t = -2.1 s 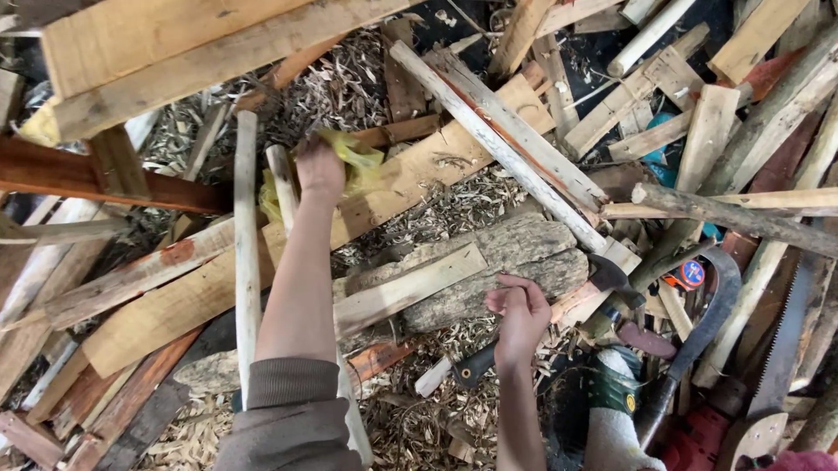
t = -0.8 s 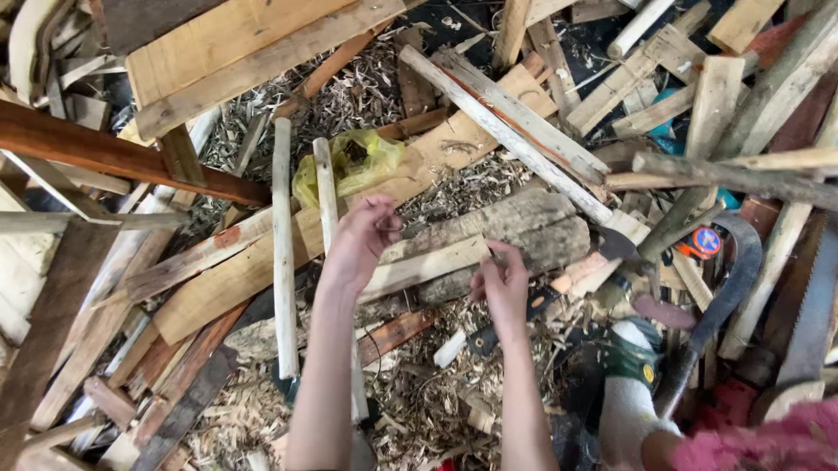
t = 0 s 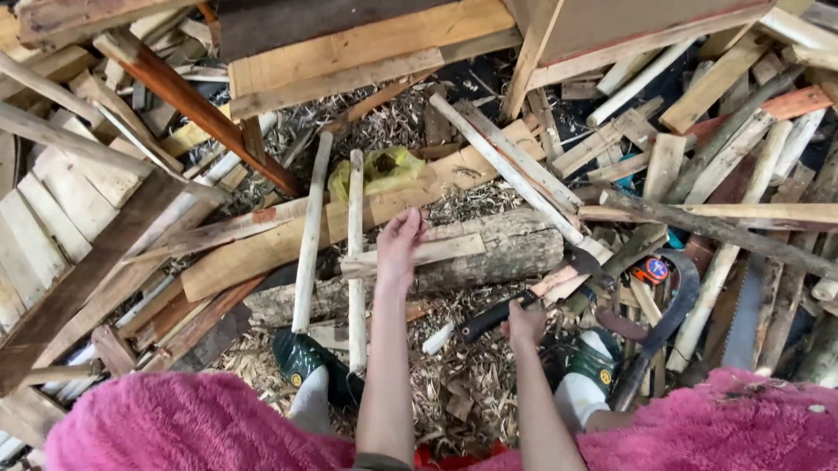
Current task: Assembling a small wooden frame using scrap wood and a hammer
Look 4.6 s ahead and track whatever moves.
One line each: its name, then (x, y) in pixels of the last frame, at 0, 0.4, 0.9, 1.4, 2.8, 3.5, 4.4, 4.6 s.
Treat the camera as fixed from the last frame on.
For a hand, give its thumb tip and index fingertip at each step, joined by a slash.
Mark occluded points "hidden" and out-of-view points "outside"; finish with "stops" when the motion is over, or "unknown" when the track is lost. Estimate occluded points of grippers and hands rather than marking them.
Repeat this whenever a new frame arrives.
left hand: (415, 211)/(418, 211) (457, 239)/(448, 237) (465, 236)/(459, 237) (465, 237)/(459, 236) (459, 235)/(457, 234) (467, 236)/(464, 233) (473, 240)/(471, 235) (473, 241)/(470, 236)
right hand: (514, 305)/(515, 313) (505, 309)/(508, 317) stops

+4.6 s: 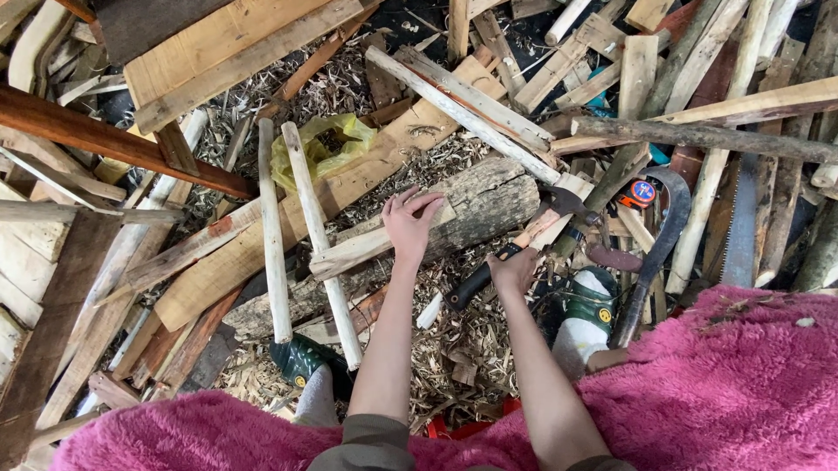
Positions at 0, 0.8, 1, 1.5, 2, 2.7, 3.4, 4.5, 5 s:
claw hammer with black grip: (513, 247) (543, 246) (571, 239) (514, 255) (454, 279) (455, 277) (453, 270) (451, 280) (457, 277)
right hand: (491, 260)/(520, 256) (533, 233)/(533, 229) (554, 222)/(555, 222) (507, 261)/(499, 233) (452, 277)/(450, 223) (449, 265)/(448, 223) (444, 264)/(439, 229) (447, 261)/(441, 218) (442, 254)/(445, 230)

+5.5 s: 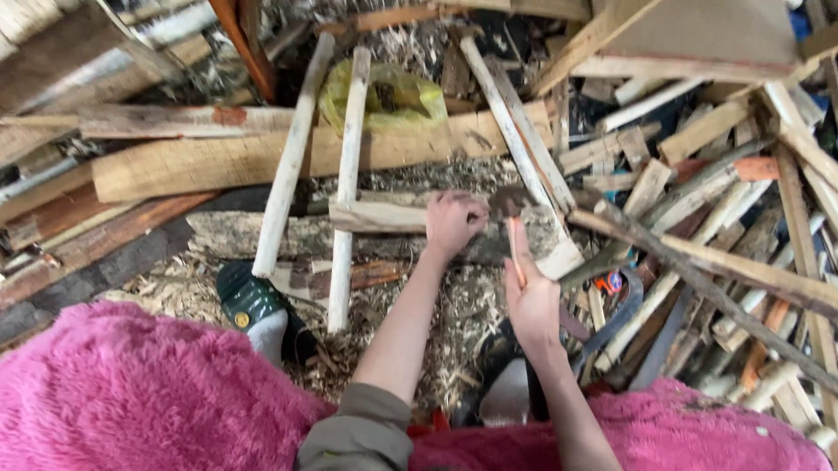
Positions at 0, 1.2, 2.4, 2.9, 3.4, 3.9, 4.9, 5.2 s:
claw hammer with black grip: (519, 280) (523, 277) (520, 275) (520, 273) (504, 284) (501, 289) (500, 272) (499, 274)
pale round stick with a flat slat attached: (348, 216) (348, 216) (348, 216) (348, 216) (329, 210) (318, 210) (313, 210) (312, 215)
left hand: (483, 218)/(481, 218) (486, 213)/(480, 215) (462, 200)/(457, 165) (332, 227)/(318, 249) (329, 203)/(327, 232) (326, 202)/(323, 231) (333, 208)/(324, 234) (332, 208)/(322, 239)
right hand: (505, 259)/(508, 229) (504, 257)/(502, 247) (502, 258)/(515, 222) (508, 257)/(517, 236) (490, 277)/(492, 257) (488, 276)/(500, 234) (485, 258)/(496, 220) (487, 255)/(497, 224)

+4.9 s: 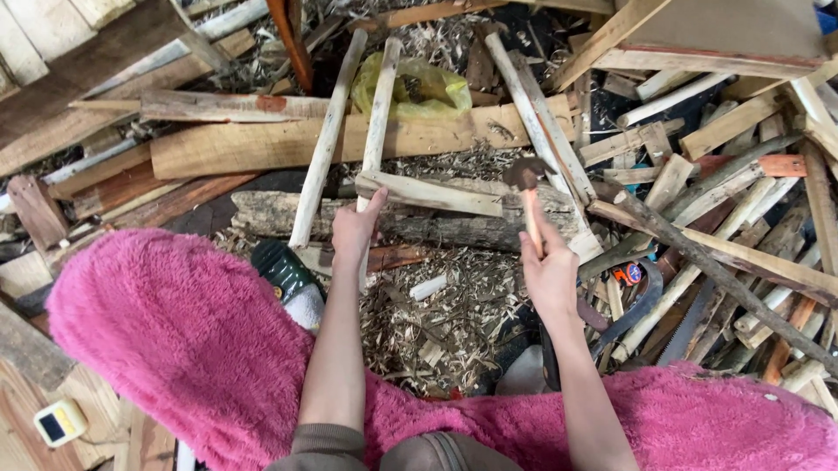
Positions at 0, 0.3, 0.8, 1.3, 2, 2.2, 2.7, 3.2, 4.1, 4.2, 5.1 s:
claw hammer with black grip: (538, 249) (538, 252) (550, 249) (531, 256) (559, 243) (527, 258) (531, 258) (572, 242) (543, 247) (517, 259) (549, 251)
pale round stick with a flat slat attached: (375, 184) (375, 187) (373, 186) (375, 187) (386, 186) (388, 189) (389, 193) (398, 182) (384, 179) (379, 180) (437, 182)
left hand: (386, 196)/(376, 221) (384, 195)/(374, 224) (385, 196)/(376, 222) (383, 196)/(375, 220) (385, 195)/(376, 221) (381, 195)/(375, 228) (380, 201)/(374, 233) (392, 192)/(381, 222) (388, 189)/(374, 223) (383, 190)/(373, 223) (391, 182)/(402, 216)
right hand: (524, 236)/(535, 201) (526, 234)/(536, 206) (543, 228)/(559, 200) (517, 245)/(524, 225) (554, 218)/(573, 189) (511, 245)/(520, 213) (515, 238)/(532, 197) (564, 229)/(602, 206) (529, 235)/(543, 208) (510, 246)/(517, 222) (549, 236)/(566, 221)

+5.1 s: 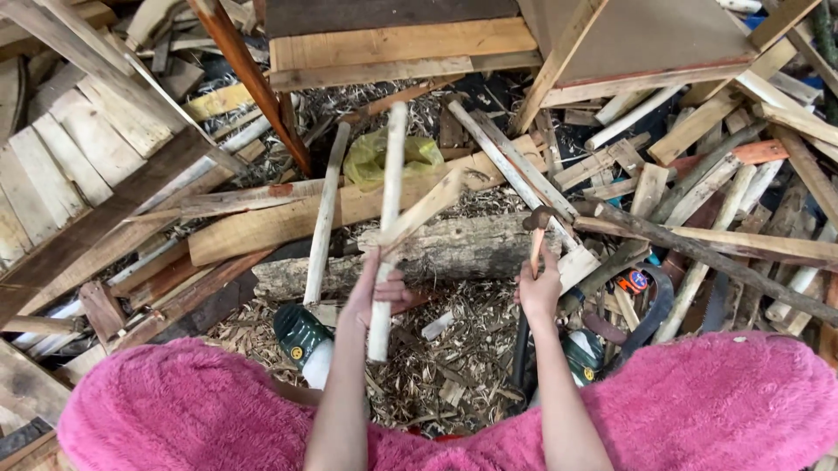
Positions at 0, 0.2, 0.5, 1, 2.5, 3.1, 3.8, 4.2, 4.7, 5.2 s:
claw hammer with black grip: (532, 277) (531, 270) (534, 278) (520, 286) (473, 308) (517, 291) (531, 295) (527, 284) (531, 281) (537, 263)
pale round stick with a flat slat attached: (390, 239) (424, 239) (416, 240) (373, 248) (359, 170) (343, 170) (385, 161) (382, 174) (378, 206) (384, 209)
left hand: (370, 243)/(384, 271) (402, 248)/(412, 280) (399, 238)/(410, 273) (378, 251)/(377, 275) (349, 171)/(343, 162) (328, 182)/(335, 187) (381, 190)/(385, 195) (388, 217)/(382, 212) (387, 244)/(382, 239) (390, 255)/(375, 241)
right hand: (527, 263)/(542, 246) (522, 265)/(534, 255) (534, 263)/(534, 268) (510, 281)/(518, 248) (468, 309)/(468, 284) (515, 282)/(524, 254) (528, 285)/(536, 257) (523, 268)/(531, 241) (529, 267)/(540, 240) (532, 251)/(537, 222)

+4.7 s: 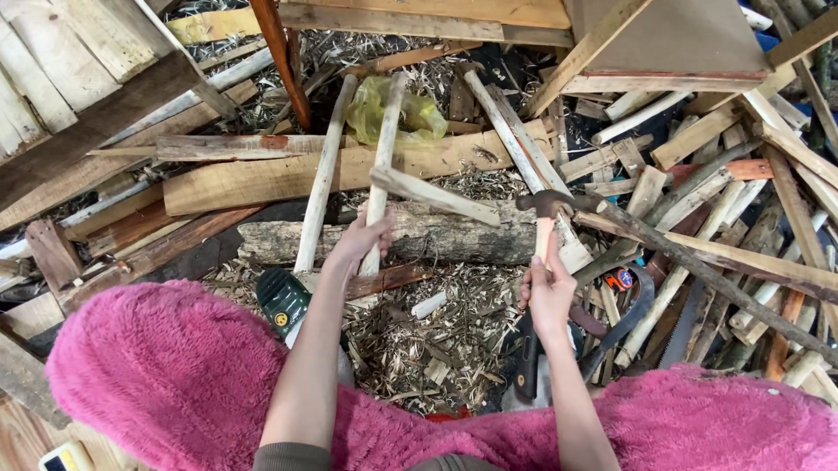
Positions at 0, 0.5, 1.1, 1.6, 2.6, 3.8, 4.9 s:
claw hammer with black grip: (538, 272) (550, 255) (538, 266) (535, 259) (556, 252) (560, 260) (531, 269)
pale round stick with a flat slat attached: (385, 178) (389, 181) (381, 182) (375, 187) (372, 199) (378, 202) (384, 192)
left hand: (392, 219)/(384, 213) (392, 230)/(374, 214) (384, 231)/(366, 214) (378, 236)/(364, 222) (375, 247)/(370, 235) (389, 246)/(383, 258) (386, 241)/(348, 229)
right hand: (538, 258)/(552, 233) (547, 243)/(556, 214) (526, 253)/(520, 243) (522, 251)/(522, 234) (546, 243)/(572, 215) (547, 256)/(554, 251) (524, 258)/(520, 269)

